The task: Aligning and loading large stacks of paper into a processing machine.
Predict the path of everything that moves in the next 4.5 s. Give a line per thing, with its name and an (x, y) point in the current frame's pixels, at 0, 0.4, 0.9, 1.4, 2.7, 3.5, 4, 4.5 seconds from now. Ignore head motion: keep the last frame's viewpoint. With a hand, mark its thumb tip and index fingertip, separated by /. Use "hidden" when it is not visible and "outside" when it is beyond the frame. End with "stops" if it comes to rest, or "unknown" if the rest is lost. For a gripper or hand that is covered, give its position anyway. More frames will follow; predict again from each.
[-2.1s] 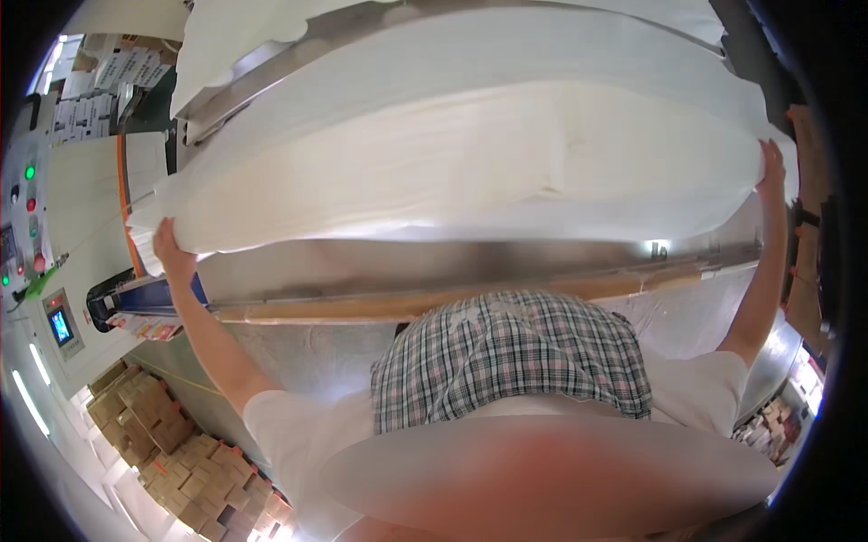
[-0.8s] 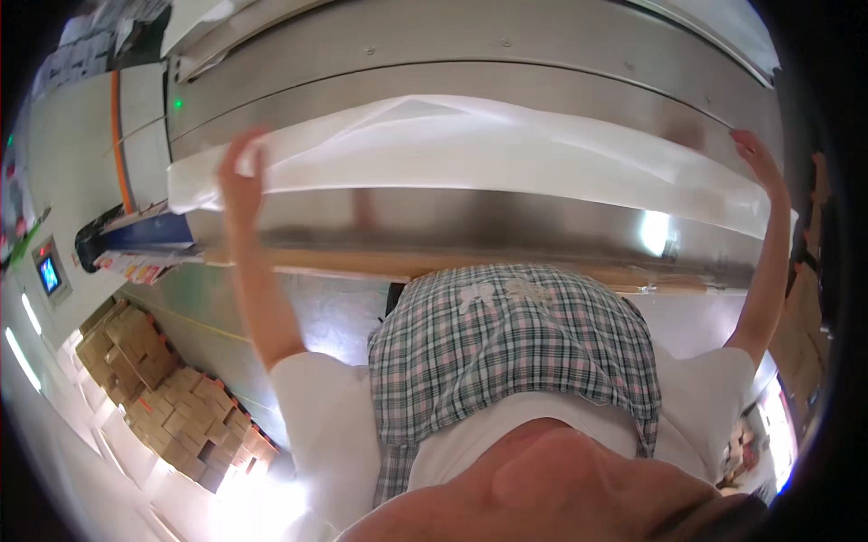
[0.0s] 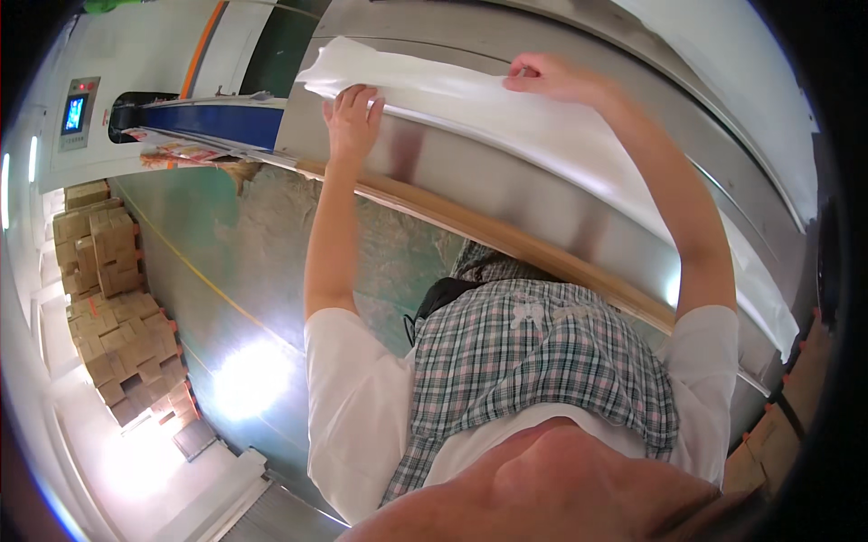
long stack of white paper: (549, 133) (592, 145) (611, 171) (619, 165) (633, 189) (673, 208) (690, 217) (634, 190)
left hand: (380, 103)/(374, 94) (437, 116)/(434, 100) (477, 123)/(480, 107) (410, 63)/(405, 41) (424, 94)/(409, 91) (410, 93)/(391, 96) (430, 98)/(412, 96) (433, 120)/(426, 112)
right hand: (507, 84)/(514, 80) (442, 58)/(460, 59) (439, 48)/(435, 36) (477, 138)/(454, 122) (741, 261)/(745, 239) (791, 299)/(799, 289) (807, 295)/(804, 295) (787, 262)/(785, 256)

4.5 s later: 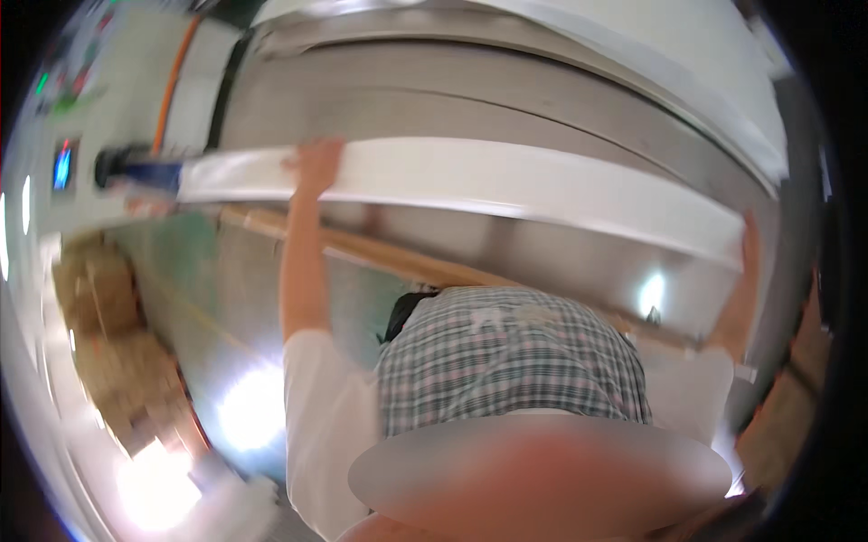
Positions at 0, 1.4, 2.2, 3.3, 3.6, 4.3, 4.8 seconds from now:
long stack of white paper: (468, 176) (274, 175) (179, 177) (120, 151) stops
long stack of white paper: hidden hidden hidden outside outside outside (432, 2)
left hand: (335, 151)/(332, 145) (314, 199)/(302, 187) (266, 191)/(259, 177) (266, 7)/(274, 5) (264, 13)/(272, 13) (336, 33)/outside (324, 39)/(324, 2)
right hand: (746, 218)/(745, 213) (465, 211)/(471, 197) (361, 125)/(367, 119) (424, 115)/(424, 115) (422, 112)/(422, 112) (395, 73)/(397, 68) outside

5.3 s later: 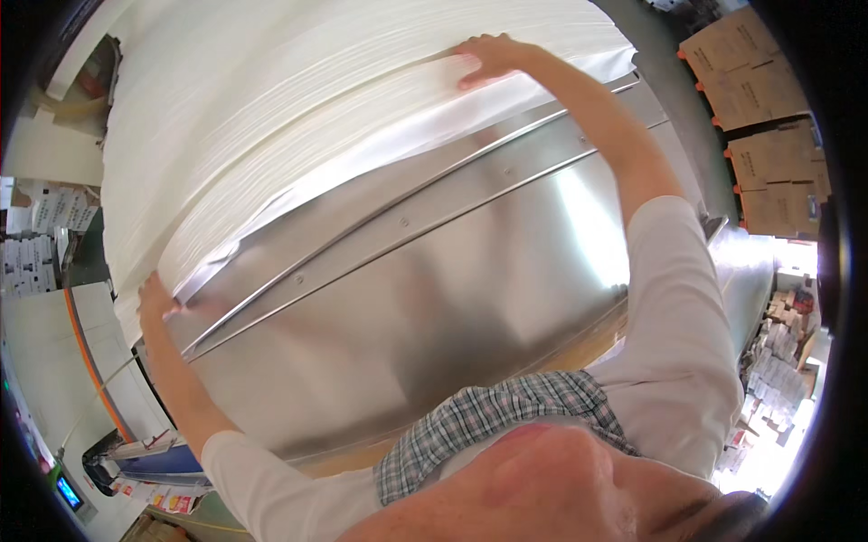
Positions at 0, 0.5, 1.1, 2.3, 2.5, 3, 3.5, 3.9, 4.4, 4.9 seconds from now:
long stack of white paper: (346, 135) (374, 127) (411, 112) (539, 259) (514, 234) (475, 241) (509, 207) (509, 198) (513, 193) (539, 189)
left hand: (176, 313)/(150, 271) (160, 328)/(141, 298) (146, 309)/(120, 291) (302, 396)/(281, 361) (283, 329)/(288, 319) (379, 286)/(373, 269) (511, 245)/(498, 226) (406, 268)/(395, 259) (322, 287)/(306, 276) (387, 214)/(380, 222)
right hand: (462, 85)/(455, 53) (597, 75)/(573, 37) (643, 52)/(636, 27) (678, 165)/(663, 148) (678, 149)/(658, 141) (653, 114)/(648, 102) (491, 216)/(475, 215) (509, 207)/(504, 205) (503, 213)/(499, 212) (516, 219)/(510, 215)

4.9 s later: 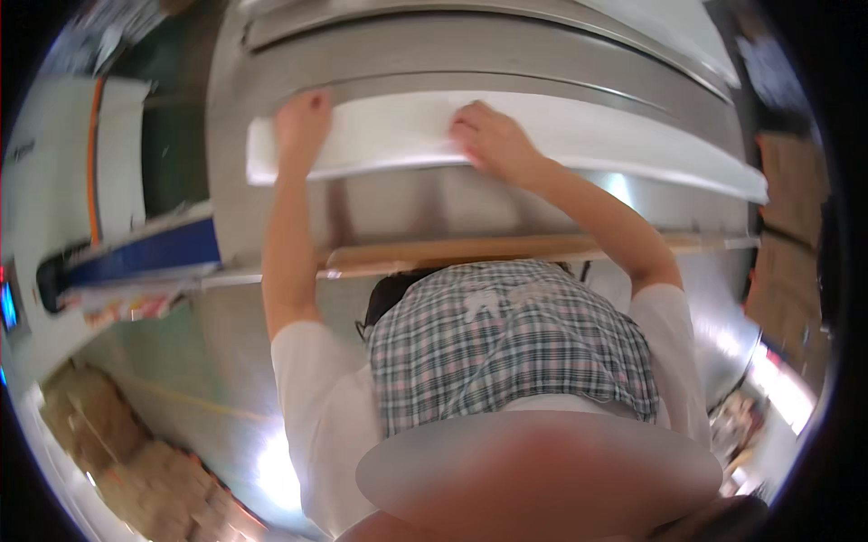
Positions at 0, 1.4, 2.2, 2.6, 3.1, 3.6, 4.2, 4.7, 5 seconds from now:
long stack of white paper: (522, 130) (473, 135) (461, 145) (309, 223) (235, 241) (143, 272) (57, 196) stops
left hand: (324, 96)/(319, 103) (267, 157)/(254, 157) (261, 173)/(252, 174) (255, 206)/(236, 192) (282, 219)/(265, 207) (302, 240)/(290, 222) (177, 88)/(179, 84) (172, 38)/(180, 37) (172, 42)/(179, 38)
right hand: (472, 150)/(462, 141) (742, 150)/(742, 149) (687, 106)/(687, 104) (650, 153)/(647, 138) (488, 179)/(481, 153) (333, 182)/(333, 167) (412, 89)/(418, 85) (420, 96)/(422, 95) (421, 96)/(423, 95)

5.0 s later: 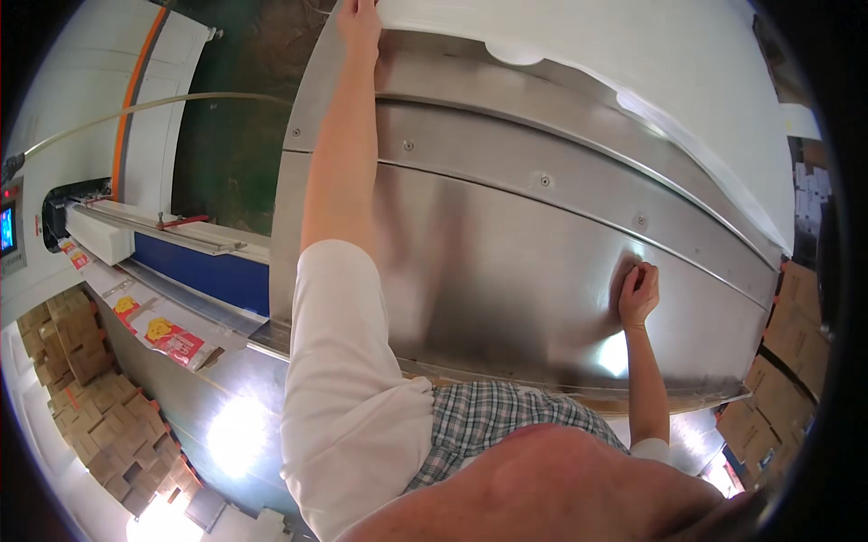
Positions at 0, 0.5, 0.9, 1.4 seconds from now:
long stack of white paper: (617, 51) (608, 67) (611, 75) (605, 92)
left hand: outside (376, 11)/(378, 15) (546, 54)/(514, 24) (515, 101)/(525, 46)
right hand: (638, 268)/(639, 267) (637, 267)/(639, 264) (634, 267)/(637, 266) (588, 111)/(594, 86)

